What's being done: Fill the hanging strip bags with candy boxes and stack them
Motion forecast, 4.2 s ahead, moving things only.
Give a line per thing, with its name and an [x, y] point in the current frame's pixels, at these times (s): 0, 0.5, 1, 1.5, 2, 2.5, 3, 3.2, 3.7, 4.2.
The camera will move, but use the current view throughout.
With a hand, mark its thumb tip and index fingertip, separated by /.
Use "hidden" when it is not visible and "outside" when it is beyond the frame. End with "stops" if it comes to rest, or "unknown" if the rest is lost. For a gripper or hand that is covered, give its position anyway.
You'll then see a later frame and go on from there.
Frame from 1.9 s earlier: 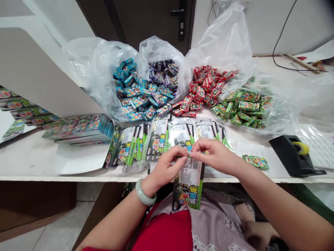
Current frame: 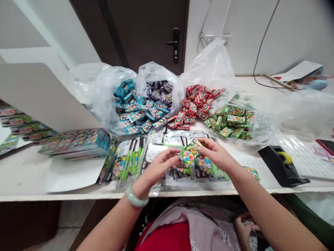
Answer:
black and green printed strip bag: [184, 160] [175, 164] [175, 156] [171, 158] [171, 162] [159, 153] [147, 148] [148, 146] [156, 153] [168, 157]
green candy box: [190, 152] [173, 164] [203, 151] [199, 152] [192, 160] hidden hidden hidden hidden hidden
red candy box: hidden hidden hidden hidden hidden hidden [191, 108] [190, 113] [201, 135] [195, 142]
left hand: [179, 159]/[179, 153] [173, 153]/[172, 151] [169, 170]/[174, 145] [165, 172]/[169, 144] [165, 178]/[168, 149] [158, 167]/[156, 143] [144, 157]/[142, 138] [146, 156]/[144, 137] [154, 165]/[152, 143] [165, 171]/[165, 146]
right hand: [197, 148]/[194, 142] [182, 179]/[176, 155] [201, 159]/[202, 141] [197, 161]/[194, 145] [190, 174]/[187, 148] [197, 135]/[196, 134] [192, 107]/[193, 108] [191, 114]/[191, 114] [202, 140]/[203, 128] [193, 152]/[196, 139]

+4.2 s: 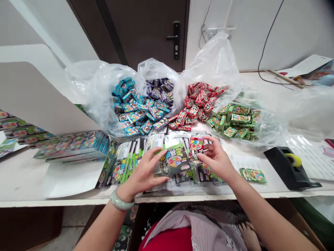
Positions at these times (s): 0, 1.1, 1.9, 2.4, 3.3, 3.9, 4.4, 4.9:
black and green printed strip bag: [171, 161] [169, 166] [147, 154] [134, 154] [139, 154] [162, 160] [163, 163] [148, 157]
red candy box: [199, 145] [191, 161] hidden hidden hidden hidden hidden hidden
purple candy box: hidden hidden hidden hidden [174, 118] [205, 133] [184, 157] hidden
left hand: [168, 176]/[167, 150] [165, 180]/[165, 154] [146, 169]/[141, 146] [133, 166]/[127, 146] [138, 165]/[133, 146] [161, 174]/[158, 149] [159, 177]/[158, 152] [147, 170]/[143, 147]
right hand: [198, 156]/[200, 141] [191, 158]/[190, 149] [180, 129]/[178, 129] [152, 115]/[154, 113] [175, 119]/[176, 122] [202, 141]/[212, 128] [183, 154]/[179, 141] [173, 139]/[170, 143]

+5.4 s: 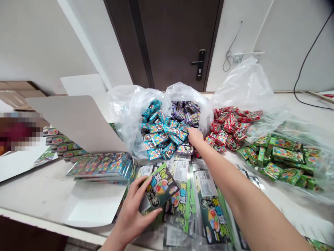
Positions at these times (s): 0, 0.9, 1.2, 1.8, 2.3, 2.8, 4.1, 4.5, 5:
black and green printed strip bag: [159, 189] [189, 197] [188, 200] [196, 211] [203, 225] [217, 238] outside outside outside
blue candy box: hidden [223, 192] [222, 198] [231, 209] [246, 234] [233, 205] [221, 231] [227, 244] outside
left hand: [155, 203]/[151, 178] [186, 217]/[185, 186] [186, 220]/[185, 188] [191, 235]/[193, 197] outside/[201, 206] [221, 250]/[208, 206] outside/[203, 226] outside/[212, 243] [211, 245]/[212, 249]
right hand: [186, 131]/[186, 130] [235, 194]/[225, 191] [229, 210]/[222, 188] [245, 226]/[226, 196] [248, 250]/[224, 213] [242, 231]/[231, 206] outside/[245, 236] outside outside

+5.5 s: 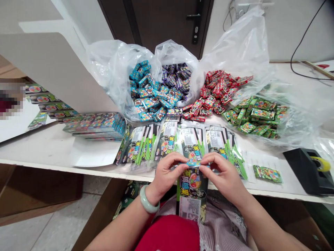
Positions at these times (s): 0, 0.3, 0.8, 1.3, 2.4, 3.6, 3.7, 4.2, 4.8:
left hand: [188, 166]/[188, 164] [189, 162]/[185, 165] [186, 164]/[182, 168] [185, 166]/[190, 168] [197, 171]/[195, 166] [187, 169]/[184, 165] [187, 169]/[184, 165] [186, 163]/[186, 167] [185, 166]/[187, 163]
right hand: [201, 166]/[202, 167] [198, 162]/[200, 166] [197, 166]/[198, 170] [197, 163]/[197, 165] [199, 157]/[202, 160] [200, 168]/[194, 163] [200, 168]/[194, 166] [200, 168]/[194, 167] [206, 166]/[203, 166]

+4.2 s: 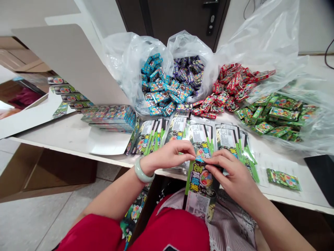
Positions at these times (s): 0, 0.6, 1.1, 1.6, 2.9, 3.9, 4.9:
black and green printed strip bag: [201, 190] [210, 184] [229, 184] [238, 183] [208, 189] [54, 100] hidden
blue candy box: [200, 160] [205, 158] [204, 156] [208, 155] [207, 156] [102, 98] hidden
white sheet of oval stickers: [279, 169] [279, 169] [279, 169] [279, 169] [279, 169] hidden [299, 166]
left hand: [195, 159]/[195, 162] [194, 162]/[195, 159] [194, 157]/[193, 156] [198, 157]/[197, 153] [209, 165]/[204, 161] [91, 109]/[98, 101] [273, 159]/[278, 157]
right hand: [210, 165]/[203, 164] [216, 164]/[213, 164] [262, 144]/[254, 139] [257, 146]/[258, 148] [208, 156]/[211, 161] [220, 159]/[215, 157] [300, 166]/[303, 170]

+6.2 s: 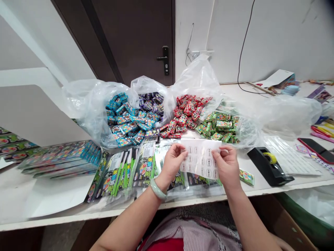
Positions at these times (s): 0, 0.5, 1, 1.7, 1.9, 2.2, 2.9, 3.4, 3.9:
white sheet of oval stickers: [200, 158] [192, 160] [192, 170] [189, 175] [187, 184] [189, 178] [194, 188] [191, 192] [192, 177]
left hand: [187, 153]/[183, 151] [180, 158]/[180, 147] [178, 158]/[180, 158] [179, 165]/[178, 166] [179, 164]/[176, 168] [184, 167]/[184, 169] [181, 165]/[180, 170] [180, 165]/[177, 173] [181, 165]/[177, 164]
right hand: [212, 150]/[218, 149] [206, 158]/[206, 151] [208, 161]/[207, 162] [205, 167]/[208, 168] [204, 171]/[206, 173] [198, 172]/[201, 174] [198, 173]/[201, 180] [196, 176]/[202, 182] [204, 168]/[208, 171]

